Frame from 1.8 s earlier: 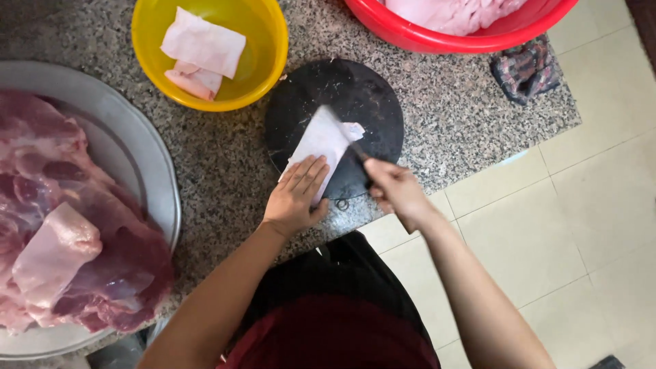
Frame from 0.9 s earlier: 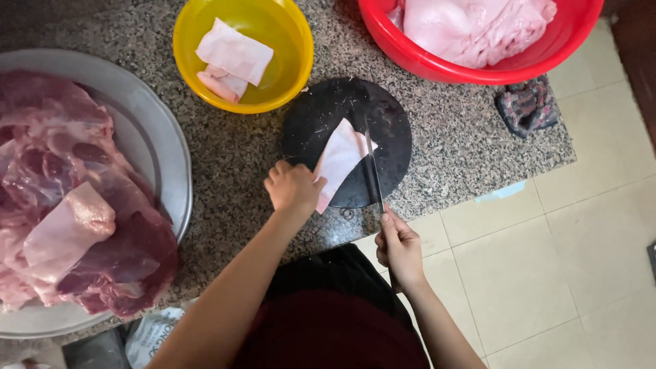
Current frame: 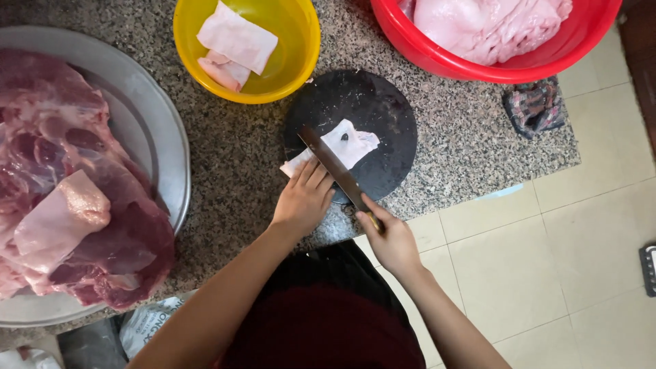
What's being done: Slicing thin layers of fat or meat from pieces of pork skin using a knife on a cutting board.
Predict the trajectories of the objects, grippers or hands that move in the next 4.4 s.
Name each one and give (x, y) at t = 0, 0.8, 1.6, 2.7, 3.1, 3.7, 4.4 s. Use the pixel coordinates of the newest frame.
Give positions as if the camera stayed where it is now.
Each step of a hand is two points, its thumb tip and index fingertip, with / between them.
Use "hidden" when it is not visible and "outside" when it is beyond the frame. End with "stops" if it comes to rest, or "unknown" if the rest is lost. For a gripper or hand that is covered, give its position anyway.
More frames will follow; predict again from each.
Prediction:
kitchen knife with wooden handle: (348, 186) (383, 202) (368, 193) (410, 175) (425, 205) (419, 201) (368, 197)
thin pale rectangular piece of pork skin: (330, 152) (329, 154) (331, 151) (321, 173) (319, 180) (323, 156) (325, 154)
left hand: (335, 189)/(335, 172) (328, 185)/(335, 166) (334, 181)/(338, 161) (334, 168)/(345, 149) (333, 181)/(336, 171) (305, 168)/(302, 175) (324, 198)/(328, 169)
right hand: (359, 217)/(362, 196) (405, 239)/(401, 226) (381, 223)/(381, 208) (416, 196)/(404, 190) (427, 224)/(418, 246) (419, 221)/(412, 228) (378, 228)/(381, 209)

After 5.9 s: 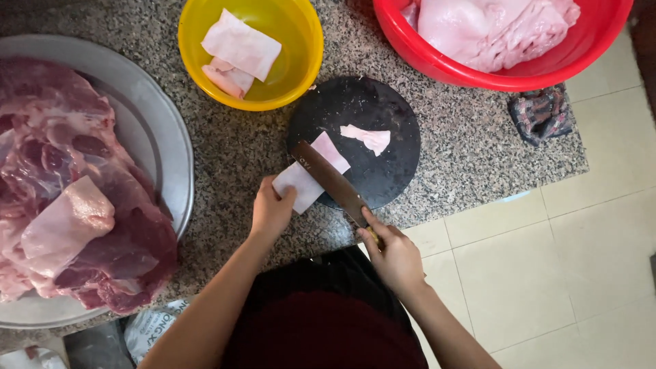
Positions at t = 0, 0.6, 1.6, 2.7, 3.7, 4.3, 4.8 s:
kitchen knife with wooden handle: (348, 200) (346, 203) (353, 208) (361, 202) (394, 204) (365, 202) (399, 225)
thin pale rectangular piece of pork skin: (311, 172) (318, 162) (320, 167) (319, 164) (322, 161) (320, 169) (294, 173)
left hand: (291, 191)/(283, 182) (316, 201)/(319, 183) (312, 195)/(321, 176) (309, 195)/(322, 172) (314, 183)/(314, 166) (305, 163)/(301, 163) (294, 154)/(297, 156)
right hand: (359, 234)/(361, 211) (356, 238)/(359, 215) (360, 241)/(366, 216) (366, 234)/(372, 211) (403, 228)/(392, 228) (372, 231)/(376, 211) (414, 238)/(414, 256)

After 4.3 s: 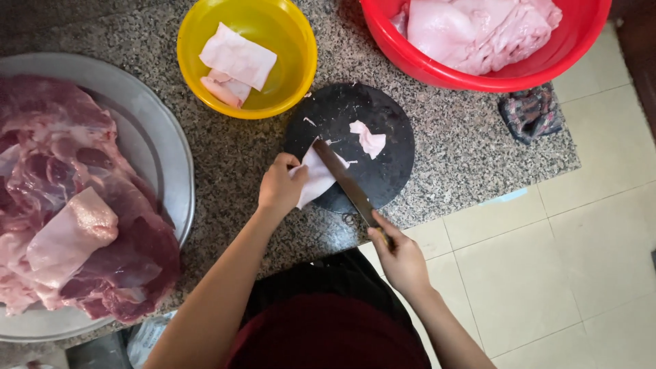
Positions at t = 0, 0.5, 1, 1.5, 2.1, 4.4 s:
kitchen knife with wooden handle: (363, 205) (396, 226) (437, 242) (437, 249) (428, 235) (429, 272)
thin pale rectangular piece of pork skin: (318, 174) (292, 179) (322, 179) stops
small ragged scrap of pork fat: (368, 139) (368, 139) (368, 139) (368, 139) (359, 119) hidden
left hand: (303, 169)/(299, 169) (292, 160)/(295, 162) (309, 144)/(306, 140) (333, 132)/(330, 130) (358, 117)/(356, 117) (214, 203)/(221, 188)
right hand: (370, 233)/(373, 213) (412, 239)/(413, 256) (444, 255)/(438, 274) (442, 264)/(435, 287) (432, 251)/(429, 266) (436, 282)/(424, 288)

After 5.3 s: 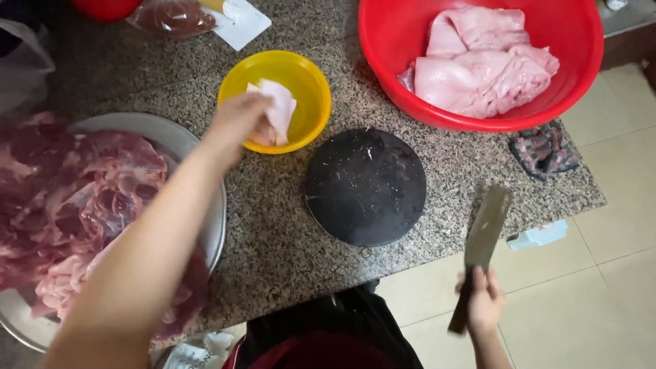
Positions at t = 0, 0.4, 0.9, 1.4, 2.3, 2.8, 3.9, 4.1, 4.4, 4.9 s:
kitchen knife with wooden handle: (477, 256) (456, 330) (485, 249) (474, 276) (443, 292) (388, 253) (447, 264) (448, 255) (463, 261) (452, 259)
thin pale rectangular piece of pork skin: (271, 106) (256, 104) stops
thick pink piece of pork skin with fat: (123, 261) (123, 261) (121, 261) (137, 242) (373, 185) (372, 185) (352, 193) (350, 201) (343, 205) (411, 183)
left hand: (271, 102)/(277, 111) (88, 215)/(88, 202) (91, 302)/(92, 272) (136, 228)/(121, 220) (346, 236)/(357, 218) (339, 233)/(356, 220) (331, 196)/(340, 193) (380, 194)/(388, 182) (367, 194)/(371, 192) (389, 168)/(380, 178)
right hand: (478, 267)/(472, 267) (448, 325)/(457, 312) (473, 265)/(487, 252) (477, 285)/(471, 296) (435, 305)/(444, 284) (397, 286)/(399, 266) (450, 289)/(445, 275) (453, 283)/(446, 268) (464, 288)/(460, 275) (454, 283)/(449, 269)

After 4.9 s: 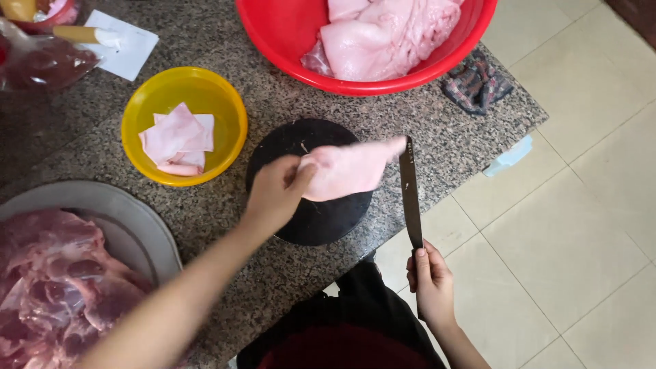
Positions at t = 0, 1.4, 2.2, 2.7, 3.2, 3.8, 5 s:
kitchen knife with wooden handle: (414, 228) (371, 244) (373, 241) (359, 237) (333, 264) (354, 231) (349, 209)
thick pink piece of pork skin with fat: (348, 169) (318, 169) (317, 169) (315, 167) (307, 173) (314, 165) (309, 163)
left hand: (314, 167)/(311, 177) (315, 263)/(316, 240) (322, 240)/(313, 222) (317, 232)/(309, 210) (239, 212)/(222, 200) (311, 223)/(309, 206) (309, 223)/(310, 200)
right hand: (421, 252)/(415, 238) (391, 264)/(387, 252) (393, 262)/(386, 249) (377, 261)/(373, 248) (351, 286)/(347, 272) (367, 259)/(365, 243) (353, 233)/(353, 213)

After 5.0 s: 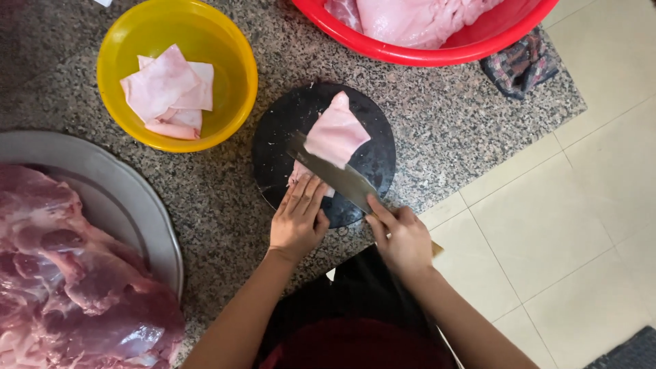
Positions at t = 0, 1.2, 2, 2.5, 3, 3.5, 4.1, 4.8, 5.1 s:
kitchen knife with wooden handle: (364, 194) (363, 182) (362, 220) (355, 210) (335, 189) (351, 193) (361, 181) (366, 181) (400, 172)
thick pink piece of pork skin with fat: (330, 144) (334, 138) (326, 167) (326, 163) (318, 157) stops
left hand: (322, 208)/(325, 184) (323, 173)/(325, 170) (309, 222)/(317, 204) (307, 222)/(317, 201) (306, 220)/(316, 198) (305, 221)/(317, 198) (307, 205)/(327, 184) (310, 190)/(322, 182) (313, 189)/(323, 182)
right hand: (366, 220)/(368, 199) (379, 188)/(369, 183) (373, 248)/(374, 230) (363, 236)/(364, 216) (343, 217)/(344, 194) (353, 221)/(355, 200) (377, 188)/(367, 189) (386, 186)/(390, 204) (417, 187)/(412, 200)

